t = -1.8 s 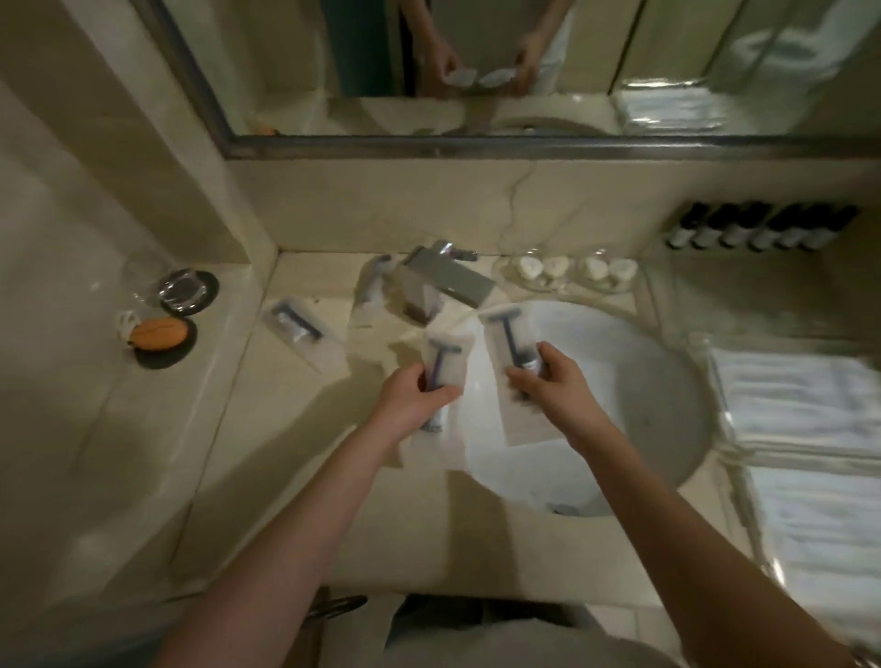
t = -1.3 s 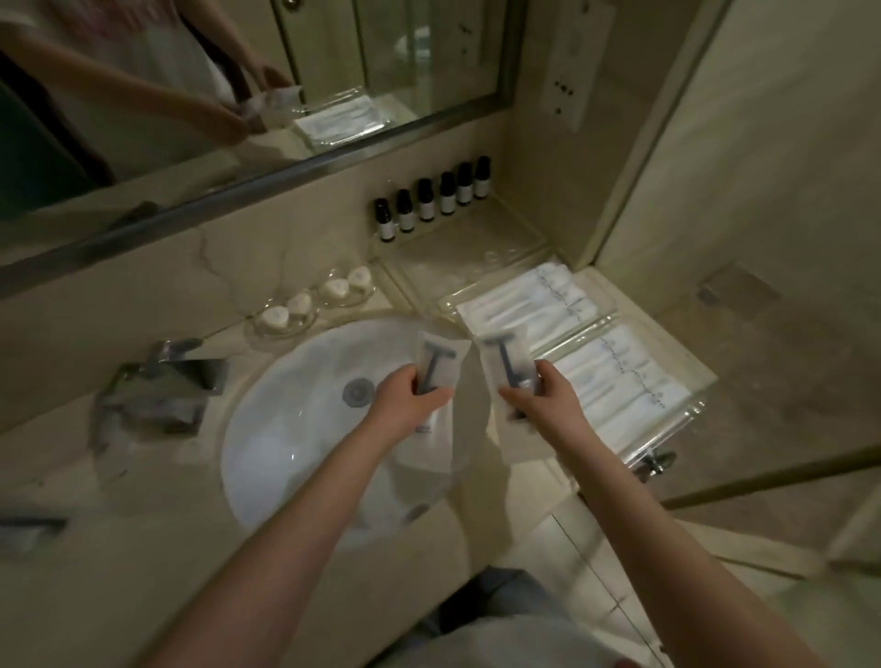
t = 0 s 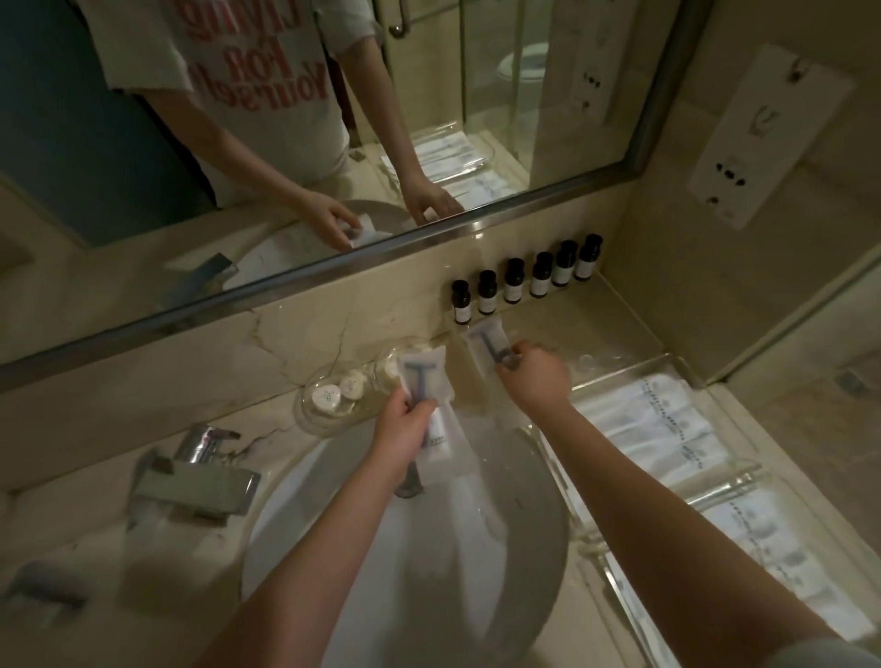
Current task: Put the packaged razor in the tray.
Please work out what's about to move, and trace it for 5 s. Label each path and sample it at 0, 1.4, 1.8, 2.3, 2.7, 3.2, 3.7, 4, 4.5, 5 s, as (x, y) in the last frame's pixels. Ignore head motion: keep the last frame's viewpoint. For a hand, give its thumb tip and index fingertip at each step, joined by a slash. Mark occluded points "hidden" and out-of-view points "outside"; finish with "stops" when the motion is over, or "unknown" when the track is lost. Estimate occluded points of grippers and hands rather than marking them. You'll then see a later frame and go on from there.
packaged blue razor: (432, 410) (496, 369) (493, 370) (504, 365) stops
packaged blue razor: (497, 355) (534, 356) (532, 356) (540, 351) stops
packaged blue razor: (48, 592) (48, 592) (48, 592) (48, 592) (48, 592) (48, 592) (58, 593) (31, 612) (6, 626) (265, 529)
packaged blue razor: (114, 513) (114, 513) (114, 513) (114, 513) (114, 513) (114, 513) (142, 471) (110, 507) (87, 555) (372, 510)
left hand: (432, 400)/(427, 402) (520, 391)/(504, 344) (518, 391)/(505, 344) (444, 419)/(432, 394) (247, 587)/(237, 564) (19, 636)/(2, 635) (51, 578)/(5, 611) (25, 592)/(1, 602) (3, 591)/(1, 592) (258, 503)/(266, 496)
right hand: (503, 361)/(510, 355) (548, 368)/(559, 339) (545, 366)/(553, 338) (497, 409)/(502, 376) (291, 582)/(289, 552) (98, 584)/(112, 508) (118, 480)/(170, 449) (112, 518)/(123, 501) (46, 559)/(67, 521) (350, 481)/(344, 468)

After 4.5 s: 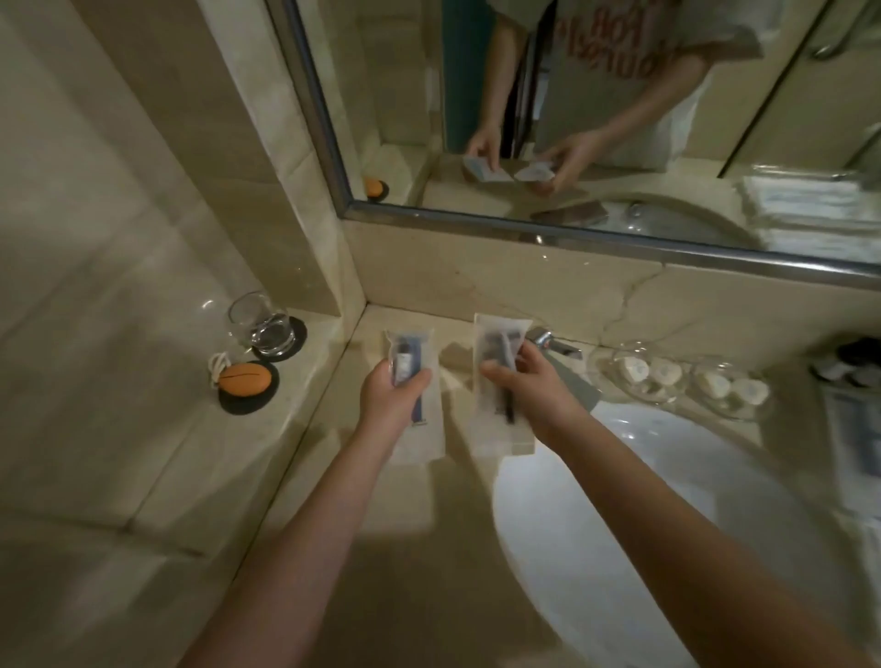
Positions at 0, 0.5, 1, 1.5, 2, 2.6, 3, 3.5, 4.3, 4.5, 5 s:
packaged blue razor: (412, 393) (638, 450) (823, 465) (861, 437) (873, 445) outside outside outside outside outside outside
packaged blue razor: (502, 381) (782, 497) outside outside outside outside stops
left hand: (428, 370)/(422, 369) (660, 425)/(652, 423) (854, 443)/(841, 446) outside outside outside outside outside outside outside outside
right hand: (482, 367)/(486, 349) (763, 459)/(754, 445) outside outside outside outside outside outside outside outside outside

